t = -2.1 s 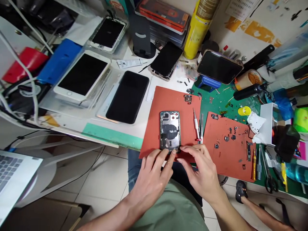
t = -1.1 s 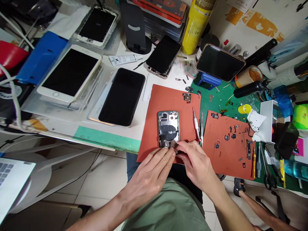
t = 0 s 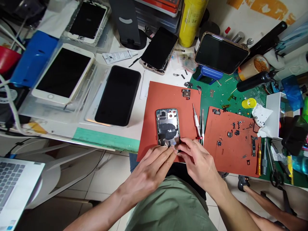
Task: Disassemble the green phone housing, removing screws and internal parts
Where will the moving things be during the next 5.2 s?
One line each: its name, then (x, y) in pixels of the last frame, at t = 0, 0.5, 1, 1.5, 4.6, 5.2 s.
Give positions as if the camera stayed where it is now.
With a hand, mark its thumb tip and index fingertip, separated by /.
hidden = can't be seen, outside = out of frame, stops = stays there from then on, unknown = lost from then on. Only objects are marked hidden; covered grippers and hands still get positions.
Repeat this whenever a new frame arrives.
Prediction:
silver precision screwdriver with red cap: (196, 121) (196, 121) (196, 121) (196, 121) (264, 166) (212, 169)
right hand: (186, 152)/(178, 139) (186, 152)/(178, 137) (187, 153)/(180, 136) (207, 153)/(213, 140) (257, 163)/(287, 167) (206, 166)/(229, 158)

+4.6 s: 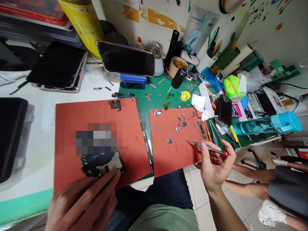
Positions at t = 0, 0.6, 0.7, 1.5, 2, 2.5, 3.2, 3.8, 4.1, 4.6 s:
silver precision screwdriver with red cap: (208, 148) (135, 189) (132, 189) (123, 195) (121, 199) (138, 183) (107, 186) (97, 195) (93, 194) (88, 196)
right hand: (203, 148)/(221, 140) (141, 181)/(161, 160) (137, 182)/(158, 160) (131, 187)/(145, 166) (131, 191)/(141, 171) (142, 178)/(157, 162) (128, 175)/(123, 164) (119, 182)/(106, 183) (119, 184)/(104, 188) (115, 184)/(103, 192)

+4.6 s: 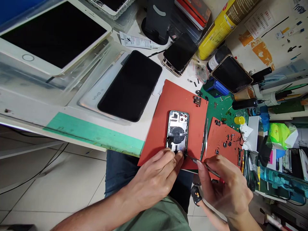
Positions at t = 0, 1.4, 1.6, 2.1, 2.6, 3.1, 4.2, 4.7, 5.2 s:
silver precision screwdriver with red cap: (205, 166) hidden (265, 194) (247, 176) (253, 181) (214, 182) (210, 180) (220, 182) (212, 174)

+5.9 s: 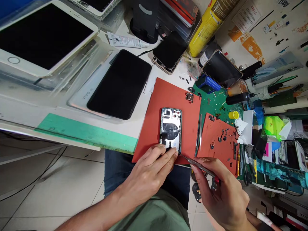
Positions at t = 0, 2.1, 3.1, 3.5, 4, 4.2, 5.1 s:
silver precision screwdriver with red cap: (201, 167) (238, 186) (251, 184) (242, 172) (242, 175) (206, 171) (192, 167)
left hand: (169, 162)/(179, 154) (165, 158)/(173, 149) (167, 155)/(173, 153) (156, 156)/(163, 150) (161, 158)/(179, 150) (165, 162)/(173, 151) (159, 161)/(170, 151)
right hand: (197, 166)/(199, 161) (226, 190)/(258, 184) (246, 181)/(263, 183) (243, 171)/(250, 172) (241, 174)/(249, 173) (210, 175)/(219, 168) (195, 171)/(202, 164)

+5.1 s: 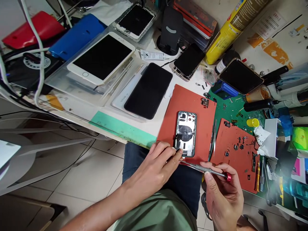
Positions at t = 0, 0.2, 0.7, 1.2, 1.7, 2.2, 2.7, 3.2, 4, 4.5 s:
silver precision screwdriver with red cap: (206, 170) (206, 170) (206, 170) (207, 170) (207, 171) (208, 176) (209, 176) (214, 170) (207, 167) (203, 164)
right hand: (208, 174)/(216, 168) (209, 174)/(217, 168) (208, 174)/(217, 167) (208, 175)/(216, 167) (208, 177)/(217, 170) (205, 178)/(219, 174) (207, 178)/(220, 174) (209, 168)/(208, 165) (201, 170)/(200, 163) (200, 165)/(197, 161)

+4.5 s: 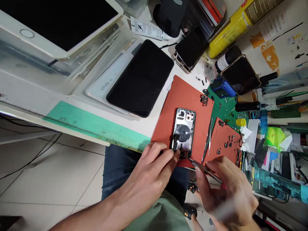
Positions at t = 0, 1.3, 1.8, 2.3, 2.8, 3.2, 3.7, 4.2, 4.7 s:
silver precision screwdriver with red cap: (206, 171) (207, 172) (207, 173) (268, 196) (245, 177) (244, 175) (209, 176) (199, 174) (200, 174)
left hand: (175, 162)/(183, 156) (175, 162)/(182, 154) (175, 162)/(183, 156) (175, 159)/(186, 155) (163, 156)/(174, 149) (174, 157)/(189, 149) (176, 170)/(185, 168) (177, 171)/(181, 175) (177, 172)/(181, 177)
right hand: (201, 169)/(202, 168) (202, 167)/(201, 174) (201, 163)/(202, 175) (259, 186)/(275, 194) (248, 177)/(249, 179) (248, 174)/(248, 177) (217, 178)/(215, 175) (207, 174)/(205, 172) (207, 175)/(207, 172)

